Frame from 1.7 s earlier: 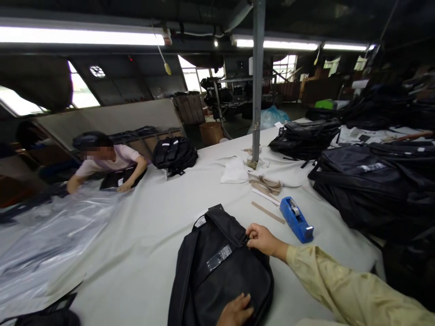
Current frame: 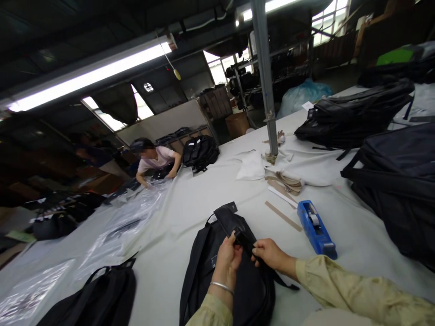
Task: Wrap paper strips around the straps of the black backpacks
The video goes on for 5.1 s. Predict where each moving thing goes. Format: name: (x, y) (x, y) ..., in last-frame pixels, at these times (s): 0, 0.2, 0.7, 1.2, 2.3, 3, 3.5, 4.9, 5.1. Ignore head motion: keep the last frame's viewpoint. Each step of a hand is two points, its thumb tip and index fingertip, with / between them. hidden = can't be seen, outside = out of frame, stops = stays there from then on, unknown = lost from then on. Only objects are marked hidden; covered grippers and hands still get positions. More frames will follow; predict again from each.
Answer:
black backpack: (224, 272) (223, 271) (224, 276) (226, 281) (225, 270) (224, 259) stops
brown and white paper strip: (283, 216) (283, 216) (283, 216) (283, 216) (283, 216) (283, 216) hidden (261, 221) (261, 221)
left hand: (236, 232)/(235, 233) (236, 229)/(235, 231) (233, 219)/(235, 221) (224, 213)/(225, 215) (223, 255)/(225, 254) (245, 256)/(246, 254) (240, 265)/(242, 265) stops
right hand: (250, 248)/(251, 252) (244, 242)/(243, 244) (242, 232)/(241, 227) (239, 230)/(240, 241) (244, 241)/(238, 239) (244, 244)/(237, 238) unknown

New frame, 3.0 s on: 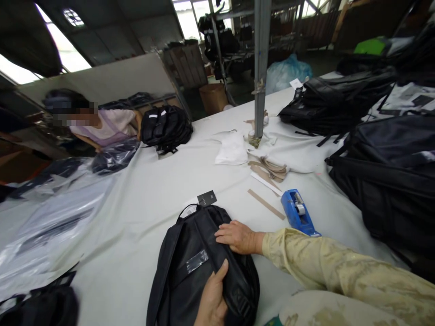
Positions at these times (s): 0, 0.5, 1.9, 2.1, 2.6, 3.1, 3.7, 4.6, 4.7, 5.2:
brown and white paper strip: (266, 204) hidden (243, 211) (243, 211) (242, 211) (242, 210) (242, 211) (245, 208) (246, 211) (253, 213)
left hand: (229, 261)/(229, 255) (224, 273)/(224, 268) (222, 273)/(227, 270) (223, 273)/(227, 269) (225, 271)/(227, 267) (224, 270)/(226, 264) (224, 269)/(226, 264) (224, 271)/(229, 267) stops

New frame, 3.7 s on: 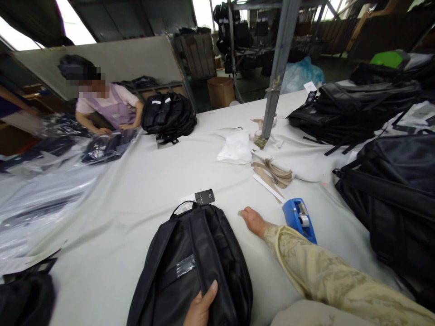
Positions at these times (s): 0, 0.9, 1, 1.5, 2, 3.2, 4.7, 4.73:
black backpack: (192, 269) (189, 275) (190, 275) (188, 277) (189, 282) (189, 287) (194, 294) (196, 294)
brown and white paper strip: (241, 214) (244, 211) (245, 215) (252, 217) (259, 215) (249, 237) hidden hidden
right hand: (246, 217)/(241, 216) (247, 212)/(245, 214) (247, 212)/(245, 214) (268, 227)/(265, 227) (273, 225)/(272, 226) (272, 253)/(270, 255) unknown

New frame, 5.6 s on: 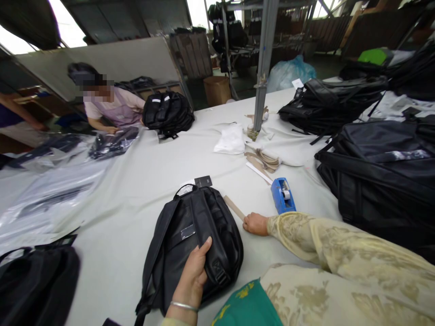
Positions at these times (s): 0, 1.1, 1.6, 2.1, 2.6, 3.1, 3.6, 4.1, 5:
black backpack: (194, 243) (194, 245) (194, 242) (196, 240) (195, 240) (192, 245) (188, 248) (187, 250) (185, 253)
brown and white paper strip: (235, 209) (236, 206) (232, 206) (232, 221) (215, 223) (196, 240) (192, 247) (189, 247) (194, 242)
left hand: (214, 240)/(215, 236) (210, 240)/(213, 238) (212, 240)/(213, 239) (207, 238)/(210, 236) (211, 233)/(212, 232) (214, 236)/(214, 234) (213, 237)/(216, 237) (211, 240)/(213, 236) (204, 235)/(209, 240)
right hand: (248, 227)/(247, 227) (242, 220)/(241, 221) (239, 210)/(240, 208) (237, 225)/(240, 228) (219, 230)/(219, 236) (222, 232)/(223, 233) (221, 225)/(222, 226) (210, 234)/(206, 231) (197, 233)/(194, 224)

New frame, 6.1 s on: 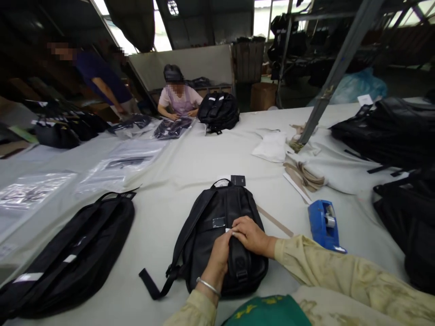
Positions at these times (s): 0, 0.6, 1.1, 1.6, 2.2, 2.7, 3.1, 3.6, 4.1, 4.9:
brown and white paper strip: (229, 232) (231, 232) hidden hidden (238, 232) (239, 232) (238, 232) (238, 227) (238, 221) (262, 216)
piece of clear tape: hidden hidden hidden (336, 251) (242, 231) (240, 233) (241, 232) hidden hidden hidden
right hand: (235, 233)/(232, 233) (239, 239)/(236, 231) (338, 236)/(337, 240) (342, 261)/(338, 261) (247, 231)/(247, 236) (244, 232)/(245, 232) (243, 231)/(248, 233) (255, 218)/(259, 222) (242, 219)/(249, 220) (282, 224)/(281, 222)

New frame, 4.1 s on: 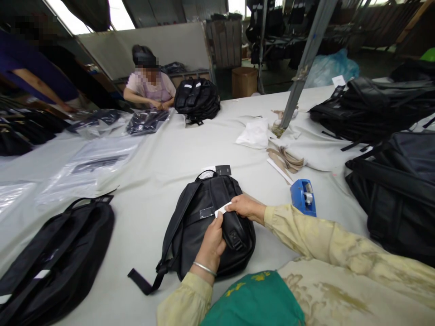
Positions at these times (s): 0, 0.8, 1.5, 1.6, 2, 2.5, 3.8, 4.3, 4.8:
black backpack: (212, 225) (214, 227) (214, 227) (215, 230) (202, 241) (211, 229) stops
brown and white paper strip: (223, 210) (247, 202) stops
brown and white paper strip: hidden hidden hidden (289, 204) (229, 193) (239, 201) (190, 212) (203, 209) (199, 205)
left hand: (224, 212)/(232, 212) (251, 263)/(250, 266) (144, 298)/(142, 304) (149, 290)/(151, 296) (125, 257)/(131, 249) (160, 254)/(162, 250) (173, 221)/(173, 228) (169, 223)/(176, 228) (164, 222)/(170, 227)
right hand: (226, 208)/(234, 208) (267, 208)/(266, 206) unknown

